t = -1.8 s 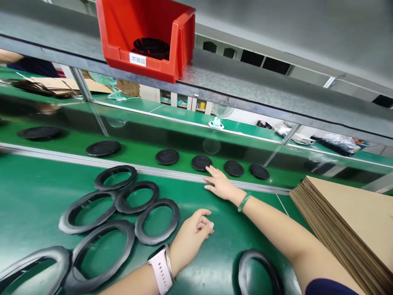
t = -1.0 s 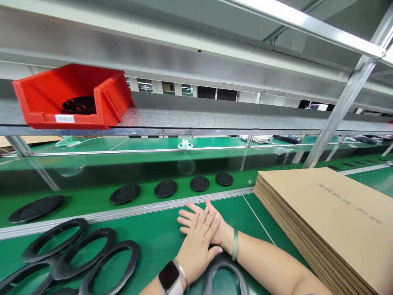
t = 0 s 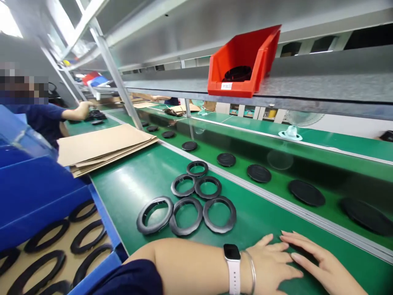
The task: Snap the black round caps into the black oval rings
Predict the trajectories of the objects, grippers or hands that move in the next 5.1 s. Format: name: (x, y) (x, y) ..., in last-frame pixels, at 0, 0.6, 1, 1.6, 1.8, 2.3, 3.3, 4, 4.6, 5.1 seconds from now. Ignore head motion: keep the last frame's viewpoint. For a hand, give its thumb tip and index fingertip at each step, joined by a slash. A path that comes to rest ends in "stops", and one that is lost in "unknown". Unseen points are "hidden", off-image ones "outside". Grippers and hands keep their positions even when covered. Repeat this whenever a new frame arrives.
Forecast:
black oval ring: hidden hidden hidden hidden hidden hidden outside (294, 246) (302, 258) (298, 259)
left hand: outside/(306, 275) outside/(304, 276) outside/(304, 276) outside/(304, 276) outside/(304, 275) outside/(304, 277) outside (284, 234)/(287, 241) (307, 269)/(299, 259) (306, 271)/(296, 264)
right hand: (291, 254)/(281, 239) (294, 259)/(284, 242) (294, 259)/(284, 242) (295, 259)/(284, 241) (294, 258)/(284, 242) (293, 257)/(282, 241) (321, 233)/(307, 226) (321, 230)/(310, 225) (356, 221)/(353, 213) unknown

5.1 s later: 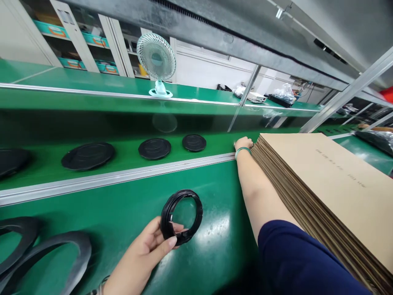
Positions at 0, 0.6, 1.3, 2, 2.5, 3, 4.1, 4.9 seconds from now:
black oval ring: (182, 217) (174, 215) (166, 210) stops
black round cap: (237, 144) (225, 143) (166, 215) (166, 216) (166, 215) (168, 214) (170, 215) (168, 213)
left hand: (180, 234)/(180, 226) (176, 234)/(170, 224) (175, 233)/(160, 214) stops

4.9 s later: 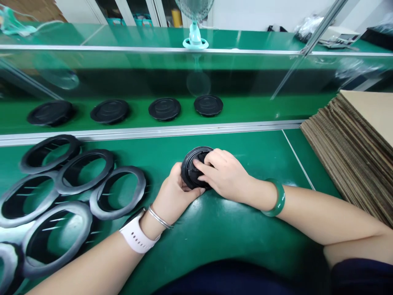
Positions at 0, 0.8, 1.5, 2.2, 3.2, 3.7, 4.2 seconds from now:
black oval ring: (200, 168) (203, 176) (202, 177) (248, 101) stops
black round cap: (201, 169) (203, 176) (202, 178) (248, 100) stops
black oval ring: (50, 153) (50, 153) (50, 153) (50, 153) (50, 153) (128, 151) (160, 143)
black oval ring: (29, 197) (29, 197) (29, 197) (29, 197) (29, 197) (89, 196) (137, 162)
black oval ring: (85, 171) (85, 171) (85, 171) (85, 171) (163, 190) (192, 201) (192, 201)
black oval ring: (6, 269) (6, 269) (6, 269) (6, 269) (6, 269) (6, 269) (22, 264)
black oval ring: (56, 238) (56, 238) (56, 238) (56, 238) (131, 253) (150, 245) (150, 245)
left hand: (206, 189)/(193, 170) (200, 177)/(194, 165) (197, 175)/(192, 166) (206, 193)/(205, 174) (143, 210)/(127, 167) (132, 183)/(126, 158) (63, 250)/(48, 226)
right hand: (204, 172)/(195, 163) (205, 161)/(210, 159) (198, 176)/(201, 161) (217, 155)/(208, 142) (220, 152)/(211, 142) stops

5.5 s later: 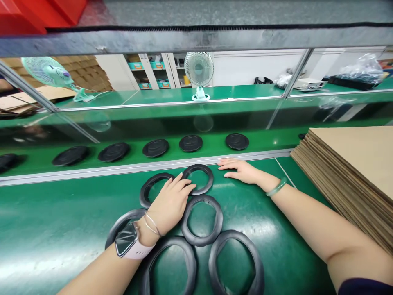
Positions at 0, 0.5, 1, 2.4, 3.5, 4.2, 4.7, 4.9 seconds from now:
black oval ring: (198, 179) (192, 178) (202, 209) (190, 194) (193, 192) (195, 204) stops
black round cap: (302, 136) (302, 136) (302, 136) (301, 136) (250, 142) (194, 209) (202, 204) (201, 204)
left hand: (186, 194)/(196, 186) (187, 190)/(189, 187) (193, 191)/(197, 203) (192, 212)/(189, 207) (194, 212)/(186, 203) (201, 225)/(188, 200) stops
right hand: (223, 176)/(217, 169) (223, 176)/(217, 170) (219, 188)/(207, 182) (274, 136)/(280, 133) (253, 138)/(255, 139) (199, 206)/(198, 207) (202, 206)/(203, 209) (201, 206)/(201, 209)

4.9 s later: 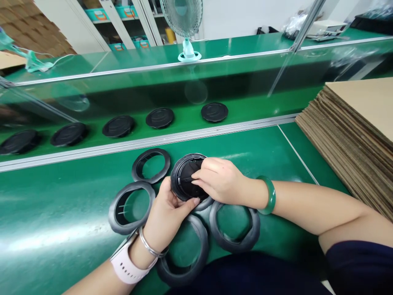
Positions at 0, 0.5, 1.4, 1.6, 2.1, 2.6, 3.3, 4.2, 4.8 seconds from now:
black oval ring: (191, 178) (190, 179) (187, 180) (188, 180) (194, 178) (198, 184) (198, 183) (203, 180) (241, 109)
black round cap: (192, 179) (192, 180) (190, 180) (190, 181) (193, 179) (198, 186) (197, 184) (202, 181) (241, 108)
left hand: (201, 197)/(186, 175) (201, 199)/(185, 178) (201, 200)/(184, 179) (200, 200)/(184, 179) (200, 200)/(178, 176) (190, 190)/(182, 177) (188, 190)/(182, 177) (189, 191)/(178, 173) (172, 190)/(170, 176)
right hand: (195, 179)/(196, 182) (197, 180)/(197, 183) (199, 180)/(194, 181) (199, 182)/(189, 171) (200, 163)/(196, 152) (196, 171)/(192, 168) (191, 189)/(189, 171) (194, 182)/(194, 168) (223, 133)/(218, 125)

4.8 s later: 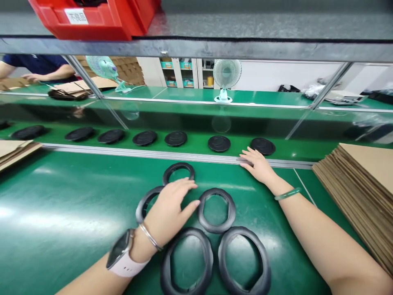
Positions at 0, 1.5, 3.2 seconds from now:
black oval ring: (155, 208) (176, 210) (172, 214)
left hand: (195, 201)/(196, 188) (150, 165)/(166, 162) (164, 239)/(179, 193)
right hand: (242, 163)/(239, 156) (248, 161)/(245, 160) (254, 155)/(253, 154)

